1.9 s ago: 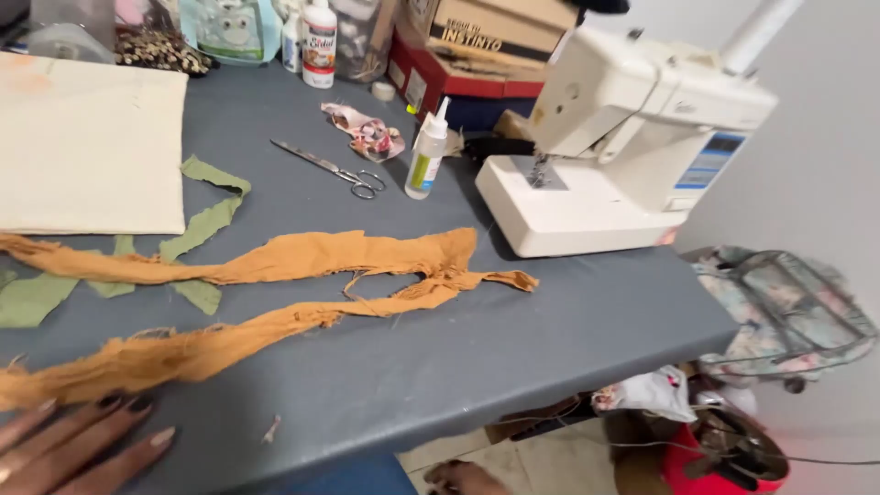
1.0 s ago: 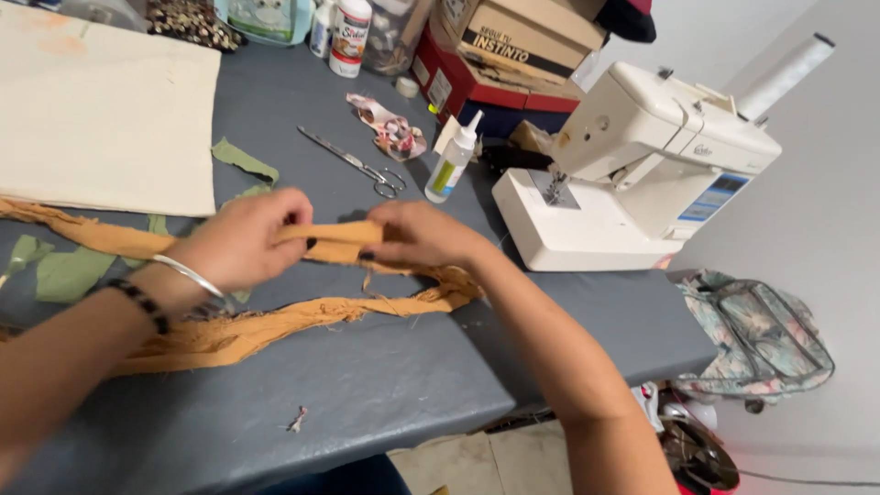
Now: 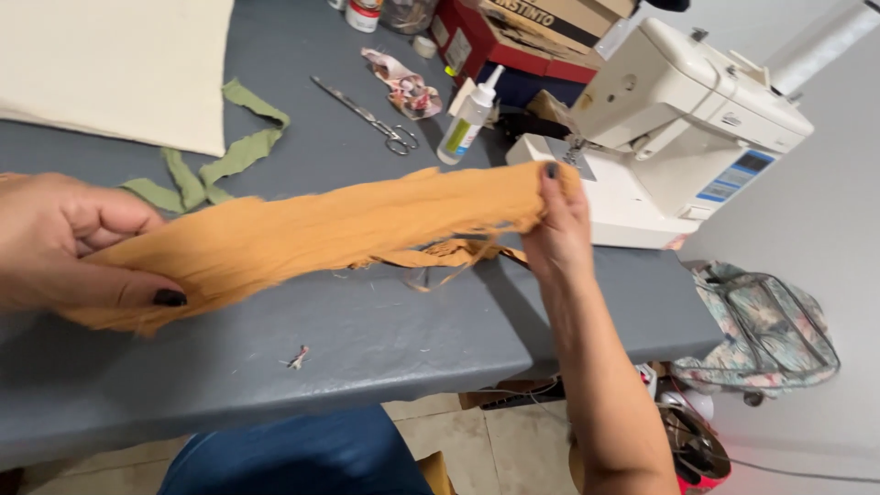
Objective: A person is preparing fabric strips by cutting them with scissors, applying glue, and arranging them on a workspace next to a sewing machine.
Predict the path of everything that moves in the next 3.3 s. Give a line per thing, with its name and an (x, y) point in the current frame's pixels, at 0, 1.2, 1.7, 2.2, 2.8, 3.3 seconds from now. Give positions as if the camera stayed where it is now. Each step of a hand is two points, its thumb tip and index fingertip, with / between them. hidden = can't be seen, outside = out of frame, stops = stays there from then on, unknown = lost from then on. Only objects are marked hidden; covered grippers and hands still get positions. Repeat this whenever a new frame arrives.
long orange fabric strip: (330, 227) (354, 229) (388, 171) (348, 198) (362, 254) (282, 242)
right hand: (547, 173)/(546, 166) (710, 264)/(707, 271) (759, 247)/(749, 256) (703, 263)/(697, 275) (712, 281)/(705, 296) (392, 230)/(367, 188)

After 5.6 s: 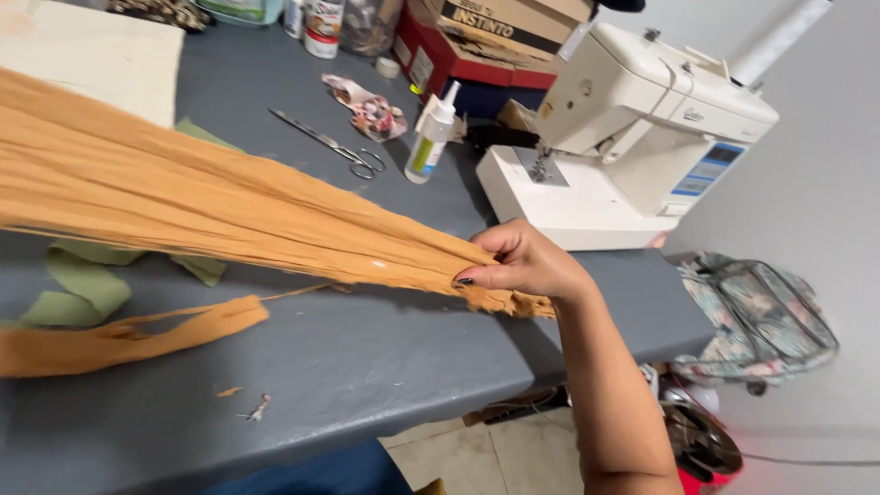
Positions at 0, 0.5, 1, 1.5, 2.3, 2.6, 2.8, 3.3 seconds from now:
long orange fabric strip: (234, 199) (286, 248) (290, 244) (459, 304) (334, 278) (292, 309) (283, 295) (260, 293)
right hand: (460, 281)/(466, 280) (541, 287)/(544, 283) (487, 250)/(487, 246) (530, 314)/(534, 308) (404, 152)/(385, 158) (335, 257)/(354, 257) (354, 222)/(353, 215) (377, 197)/(375, 189)

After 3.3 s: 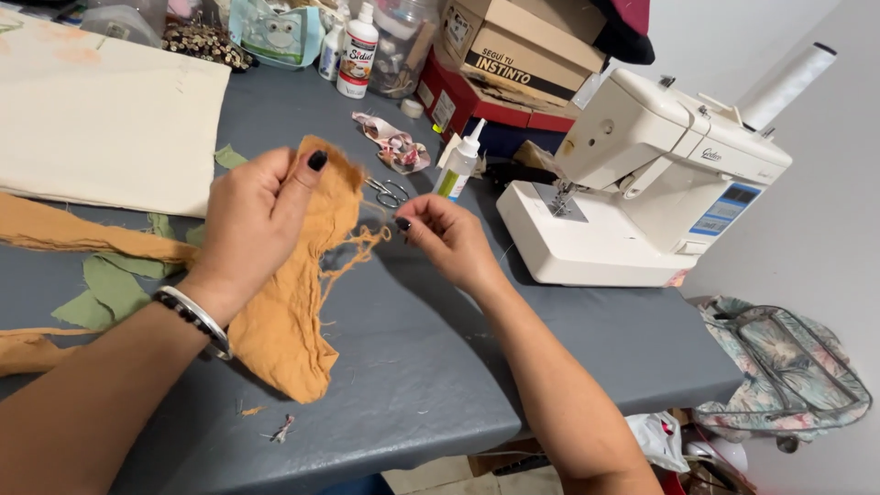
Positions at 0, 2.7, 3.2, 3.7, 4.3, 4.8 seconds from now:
long orange fabric strip: (286, 309) (346, 354) (370, 361) (330, 304) (324, 302) (314, 324)
metal scissors: (380, 187) (380, 187) (380, 187) (380, 187) (359, 172) (382, 209)
right hand: (402, 223)/(401, 215) (539, 362)/(532, 352) (477, 422)/(456, 356) (447, 330)/(412, 288) (391, 192)/(370, 178) (409, 214)/(402, 213)

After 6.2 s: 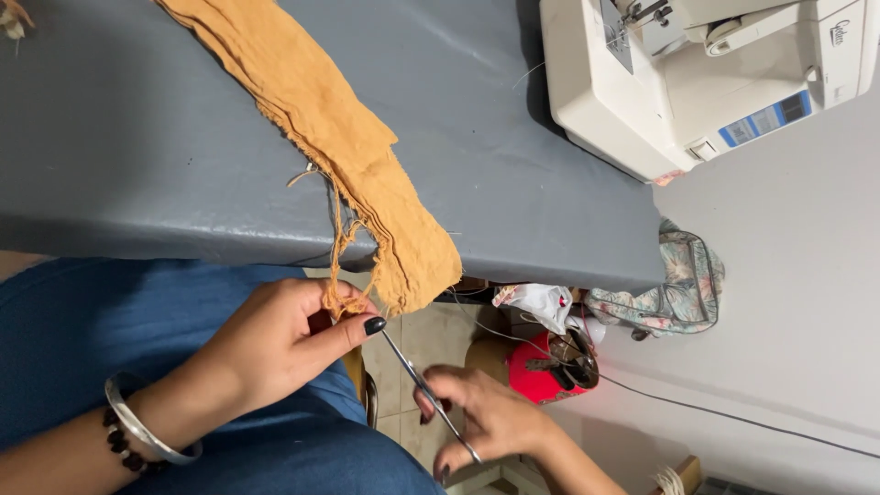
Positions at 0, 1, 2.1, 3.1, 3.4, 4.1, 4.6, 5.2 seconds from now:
long orange fabric strip: (309, 103) (273, 62) (230, 44) (243, 92) (218, 54) (319, 50) (440, 53) outside
metal scissors: (415, 375) (427, 361) (384, 332) (435, 99) (427, 15) outside stops
tangle of orange threads: (344, 296) (312, 288) (315, 306) outside outside stops
left hand: (371, 325)/(378, 323) (361, 299)/(361, 312) (316, 336)/(295, 381) (162, 73)/(154, 158) outside (181, 17)/outside (428, 29)/(405, 32) outside/(253, 12)
right hand: (439, 475)/(429, 418) (458, 468)/(441, 407) (416, 428)/(391, 375) (415, 198)/(453, 167) (468, 93)/(463, 37) (463, 125)/(430, 103) (462, 19)/outside outside

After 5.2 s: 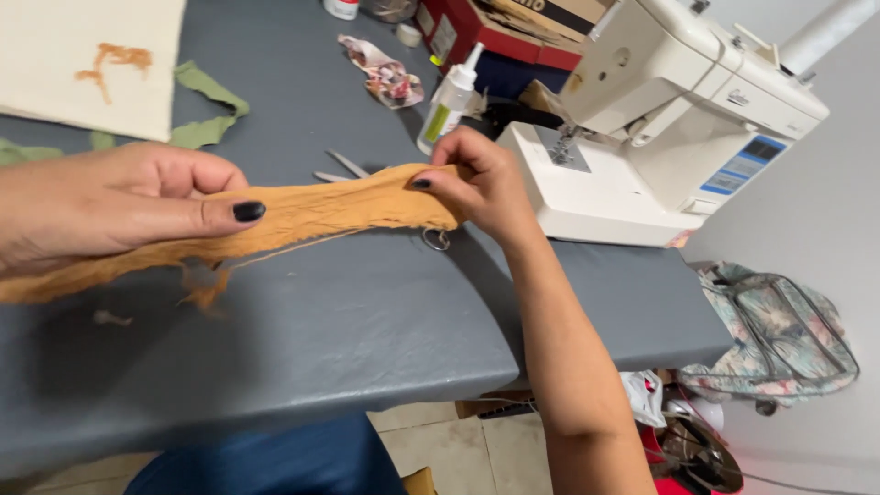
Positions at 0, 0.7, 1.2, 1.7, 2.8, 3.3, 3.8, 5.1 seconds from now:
long orange fabric strip: (316, 213) (237, 321) (231, 270) (219, 276) (366, 356) (376, 329) (336, 404) (234, 327)
right hand: (419, 175)/(435, 175) (598, 340)/(599, 331) (503, 289)/(513, 300) (500, 291)/(506, 303) (542, 296)/(541, 288) (512, 351)/(523, 328) (602, 361)/(607, 367) (322, 378)/(280, 295)

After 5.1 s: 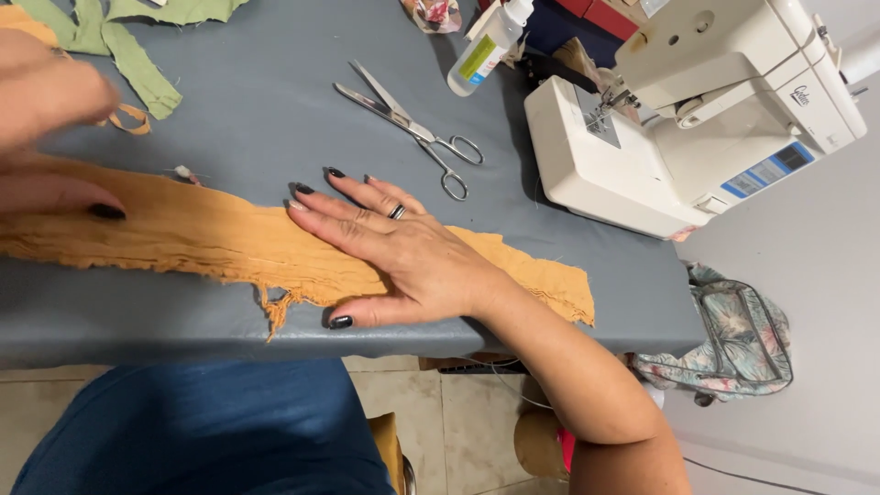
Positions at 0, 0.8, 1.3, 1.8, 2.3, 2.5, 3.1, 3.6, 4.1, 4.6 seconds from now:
long orange fabric strip: (241, 241) (275, 236) (296, 218) (313, 239) (277, 231) (242, 230) (110, 232) (120, 213) (142, 223) (255, 247)
left hand: (115, 180)/(65, 136) (395, 372)/(371, 294) (346, 296)/(365, 316) (373, 327)/(379, 329) (354, 371)/(382, 320) (346, 377)/(382, 321) (260, 314)/(278, 298) (227, 282)/(223, 297) (222, 319)/(247, 297) (287, 352)/(329, 297)
right hand: (338, 310)/(302, 213) (341, 204)/(367, 202) (346, 182)/(376, 184) (344, 199)/(372, 192) (335, 195)/(366, 188) (330, 187)/(337, 181) (202, 214)/(200, 186) (214, 191)/(235, 195) (201, 203)/(233, 187) (449, 154)/(436, 136)

